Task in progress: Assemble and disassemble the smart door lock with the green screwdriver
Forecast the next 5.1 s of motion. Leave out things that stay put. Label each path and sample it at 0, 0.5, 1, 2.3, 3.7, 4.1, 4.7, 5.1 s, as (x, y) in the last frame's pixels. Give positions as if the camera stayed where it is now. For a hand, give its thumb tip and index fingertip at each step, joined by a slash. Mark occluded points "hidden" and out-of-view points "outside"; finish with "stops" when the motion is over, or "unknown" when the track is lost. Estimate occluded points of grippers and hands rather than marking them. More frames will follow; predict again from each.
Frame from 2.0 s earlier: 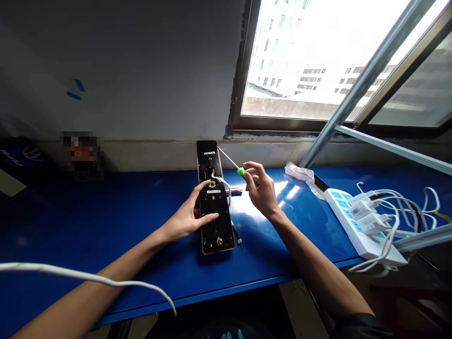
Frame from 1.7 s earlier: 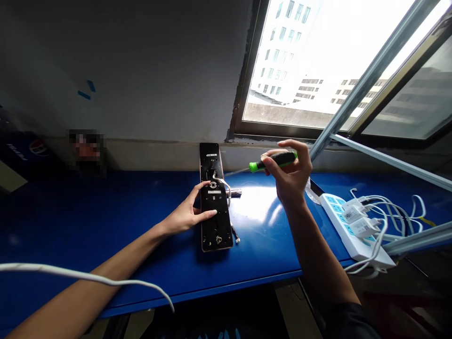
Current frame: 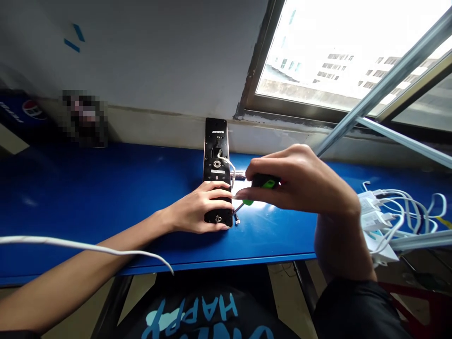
green and black screwdriver: (254, 193) (255, 207) (252, 197) (257, 188) (254, 189) stops
left hand: (226, 228)/(237, 211) (218, 229)/(239, 209) (217, 225)/(237, 209) (220, 223)/(235, 208) stops
right hand: (240, 195)/(252, 192) (248, 221)/(243, 212) (253, 202)/(235, 195) (246, 198)/(231, 187) (247, 200)/(237, 193) (250, 196)/(238, 191) (250, 203)/(239, 195) (252, 197)/(234, 187)

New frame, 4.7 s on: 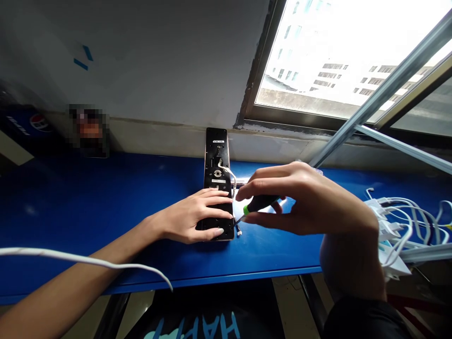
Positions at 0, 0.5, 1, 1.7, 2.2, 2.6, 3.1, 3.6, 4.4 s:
green and black screwdriver: (254, 206) (254, 203) (261, 195) (270, 185) (289, 189) (298, 182) (292, 181) (225, 187) (210, 203)
small black screw: hidden hidden hidden (229, 212) (242, 212) (251, 212) (262, 212) hidden hidden
left hand: (221, 235)/(237, 220) (221, 235)/(237, 220) (223, 217)/(236, 212) (223, 214)/(227, 213) (247, 203)/(246, 210) (260, 205)/(263, 212) (254, 202)/(261, 203) (196, 220)/(211, 218) (196, 232)/(209, 227)
right hand: (252, 217)/(240, 209) (254, 210)/(235, 200) (264, 196)/(243, 180) (271, 186)/(255, 171) (287, 191)/(270, 182) (299, 184)/(286, 175) (291, 183)/(275, 172) (223, 191)/(212, 173) (213, 207)/(194, 191)

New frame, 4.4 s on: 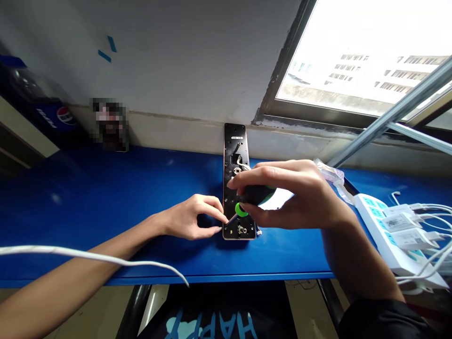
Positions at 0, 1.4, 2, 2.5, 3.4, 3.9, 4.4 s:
green and black screwdriver: (247, 202) (253, 209) (248, 214) (248, 212) (254, 207) stops
right hand: (249, 207)/(232, 190) (241, 220)/(227, 216) (239, 223)/(231, 214) (247, 216)/(224, 199) (243, 215)/(229, 202) (253, 219)/(230, 204) (252, 209)/(240, 206)

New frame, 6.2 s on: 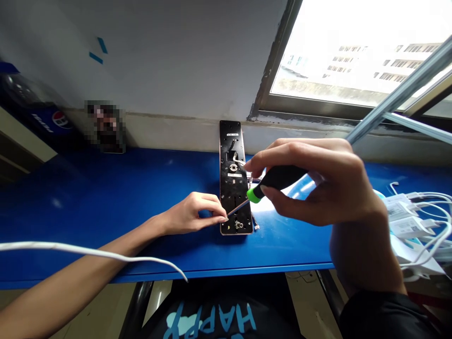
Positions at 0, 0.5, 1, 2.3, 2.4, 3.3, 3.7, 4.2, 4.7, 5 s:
green and black screwdriver: (263, 187) (319, 179) (327, 172) (235, 160) (235, 160) (234, 164) (233, 164) (236, 169) (240, 175) (241, 171)
left hand: (223, 220)/(227, 222) (265, 197)/(267, 203) (270, 197)/(272, 203) (215, 200)/(227, 192) (215, 201)/(227, 193) (217, 202)/(229, 195) (217, 203)/(230, 194) (222, 205)/(228, 193) stops
right hand: (270, 190)/(251, 177) (316, 178)/(304, 173) (321, 173)/(312, 164) (241, 159)/(220, 137) (239, 158)/(218, 135) (238, 165)/(211, 144) (230, 163)/(211, 147) (234, 168)/(214, 157) (239, 176)/(211, 157) (243, 173)/(211, 156)

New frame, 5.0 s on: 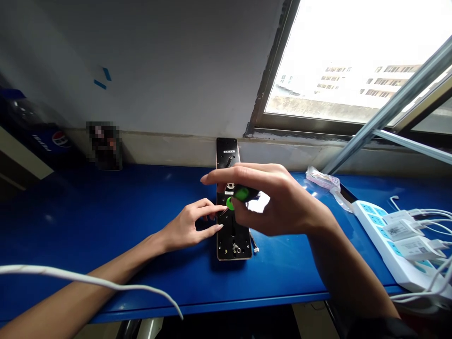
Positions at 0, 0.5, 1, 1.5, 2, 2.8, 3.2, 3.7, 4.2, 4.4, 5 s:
green and black screwdriver: (236, 199) (226, 198) (234, 193) (231, 196) (236, 196) (236, 190) (236, 193) (234, 192) (235, 194) (234, 192) (237, 188)
right hand: (239, 199)/(205, 184) (226, 206)/(181, 195) (225, 197)/(213, 183) (233, 198)/(211, 184) (230, 192)/(217, 189) (224, 195)/(217, 183) (231, 190)/(218, 183) (230, 197)/(212, 177) (234, 189)/(211, 177) (223, 195)/(211, 181) (244, 187)/(218, 168)

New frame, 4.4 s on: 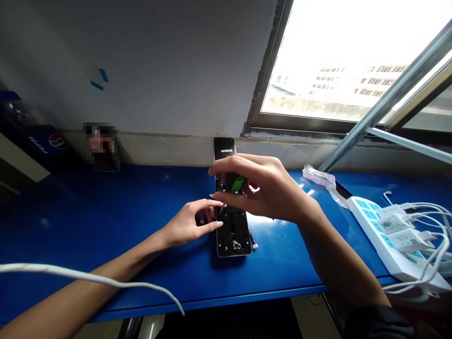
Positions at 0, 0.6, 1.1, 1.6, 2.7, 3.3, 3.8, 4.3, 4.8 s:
green and black screwdriver: (232, 187) (235, 183) (230, 188) (230, 189) (293, 179) (310, 184) (309, 179) (284, 183) (279, 184)
small black screw: hidden hidden hidden (219, 215) (269, 204) (270, 212) (271, 217) stops
left hand: (222, 223)/(222, 211) (222, 224)/(221, 213) (223, 224)/(220, 215) (224, 224)/(221, 214) (260, 208)/(257, 218) (269, 210)/(266, 218) (267, 204)/(269, 205) (164, 164)/(149, 176) (160, 152)/(151, 161)
right hand: (222, 191)/(210, 177) (242, 183)/(216, 164) (236, 187)/(210, 174) (237, 187)/(210, 176) (294, 178)/(292, 160) (309, 181)/(303, 166) (307, 179)/(313, 158) (280, 184)/(284, 164) (277, 183)/(281, 165)

